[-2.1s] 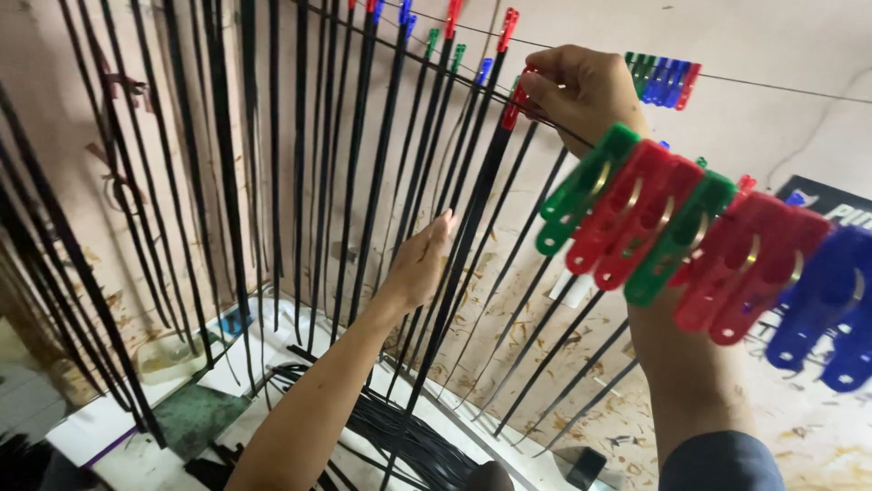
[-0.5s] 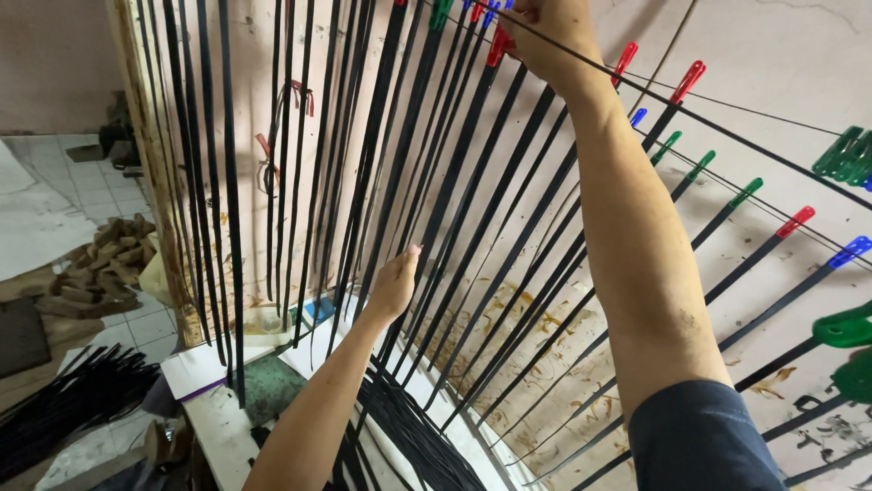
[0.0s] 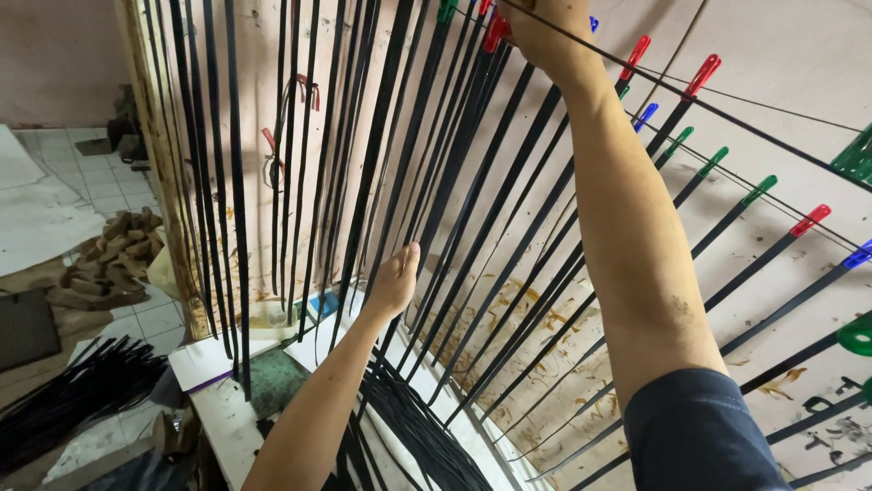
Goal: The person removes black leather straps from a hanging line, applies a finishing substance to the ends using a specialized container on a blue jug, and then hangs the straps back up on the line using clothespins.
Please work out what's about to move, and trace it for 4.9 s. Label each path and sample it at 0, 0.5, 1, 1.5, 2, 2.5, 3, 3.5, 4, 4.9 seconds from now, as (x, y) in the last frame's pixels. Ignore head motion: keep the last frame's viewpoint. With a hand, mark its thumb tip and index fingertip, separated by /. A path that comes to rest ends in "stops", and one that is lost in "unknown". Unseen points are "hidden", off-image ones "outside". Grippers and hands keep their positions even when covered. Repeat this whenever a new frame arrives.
left hand: (414, 245)/(421, 248) (424, 251)/(413, 234) (450, 295)/(450, 263) (500, 421)/(514, 383) outside outside outside outside outside outside
right hand: outside (525, 11)/outside (524, 191)/(525, 164) (563, 400)/(564, 387) outside outside outside outside outside outside

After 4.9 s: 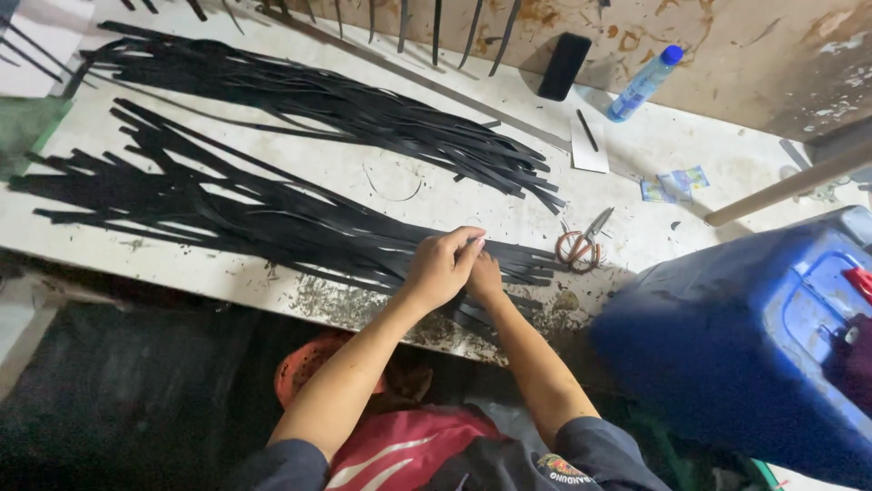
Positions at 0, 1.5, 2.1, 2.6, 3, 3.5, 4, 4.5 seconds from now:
black leather strap: hidden (739, 276) outside outside outside outside (653, 252) (549, 235)
left hand: (482, 243)/(487, 235) (717, 266)/(724, 261) outside outside outside outside (659, 243)/(690, 211) (507, 230)/(507, 231)
right hand: (455, 269)/(456, 258) (770, 293)/(773, 289) outside outside outside outside (638, 261)/(623, 269) (599, 233)/(582, 240)

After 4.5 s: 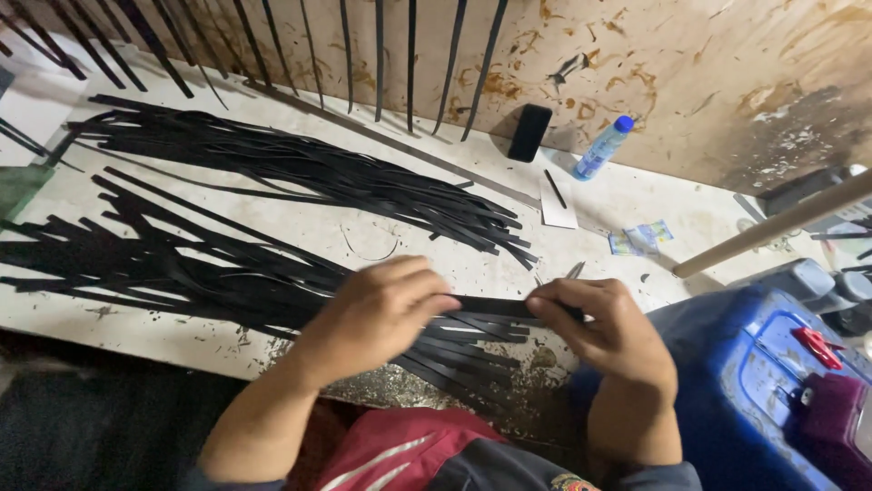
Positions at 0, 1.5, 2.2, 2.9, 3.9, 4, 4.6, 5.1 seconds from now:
black leather strap: (488, 307) (531, 288) (520, 233) (668, 319) (708, 324) (710, 326) (705, 323) (694, 315)
left hand: (447, 302)/(449, 303) (505, 272)/(510, 270) (635, 323)/(642, 321) (831, 393)/(830, 396) (819, 386)/(837, 397) (820, 386)/(838, 398) (827, 399)/(831, 406) (846, 426)/(842, 431)
right hand: (533, 304)/(519, 311) (590, 315)/(577, 315) (684, 347)/(679, 346) outside outside outside outside outside

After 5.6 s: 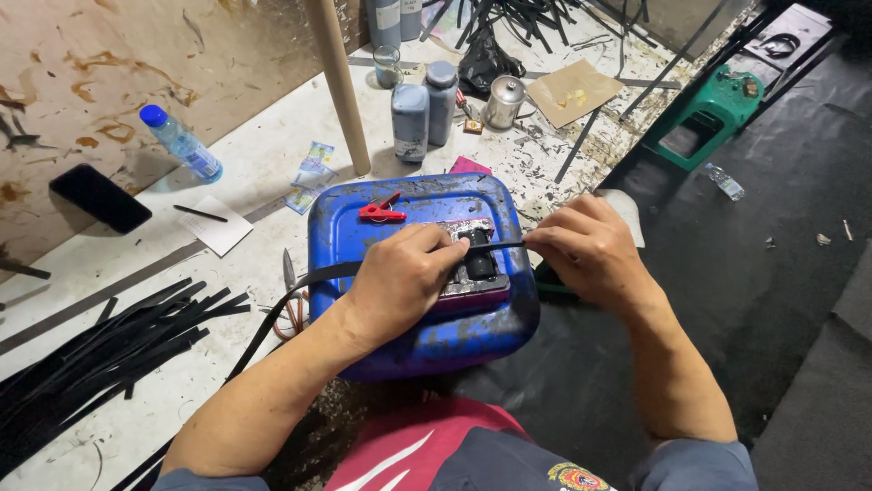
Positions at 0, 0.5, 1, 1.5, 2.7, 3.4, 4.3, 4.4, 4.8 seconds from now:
black leather strap: (302, 282) (306, 279) (319, 276) (332, 273) (343, 269) (486, 251) (489, 253) (499, 253) (498, 251)
right hand: (525, 241)/(528, 242) (524, 241)/(526, 246) (510, 245)/(511, 247) (509, 245)/(512, 247) (507, 249)/(507, 245) (508, 249)/(511, 251) (513, 252)/(516, 255) (527, 253)/(530, 255) (521, 253)/(525, 254)

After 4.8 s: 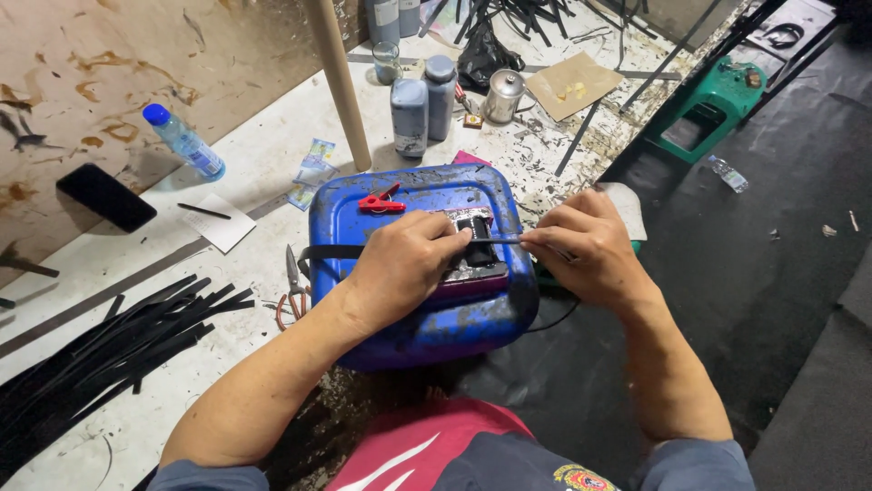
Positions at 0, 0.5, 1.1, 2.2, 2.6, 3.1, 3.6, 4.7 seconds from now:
black leather strap: (496, 240) (494, 241) (478, 238) (500, 241) (501, 242) (489, 241) (479, 240) (480, 238)
right hand: (518, 241)/(523, 243) (515, 240)/(519, 240) (489, 240)/(495, 244) (518, 239)/(523, 242) (519, 243)/(523, 243) (500, 243)/(504, 243) (490, 239)/(495, 243) (490, 237)/(494, 238)

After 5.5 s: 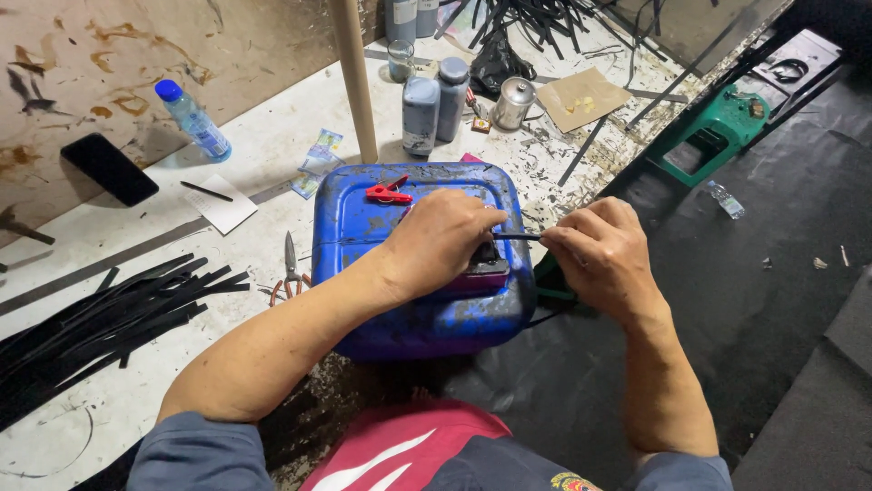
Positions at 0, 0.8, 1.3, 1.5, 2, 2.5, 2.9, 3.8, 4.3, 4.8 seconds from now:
black leather strap: (525, 237) (559, 244) (570, 255) (562, 268) (504, 414) outside outside outside hidden hidden
left hand: (491, 233)/(494, 230) (517, 236)/(531, 218) (526, 232)/(543, 210) (518, 242)/(510, 241) (464, 403)/(454, 431) outside outside unknown
right hand: (546, 233)/(548, 239) (580, 242)/(581, 247) (591, 258)/(589, 263) (588, 276)/(585, 279) (523, 402)/(520, 406) outside outside outside outside unknown

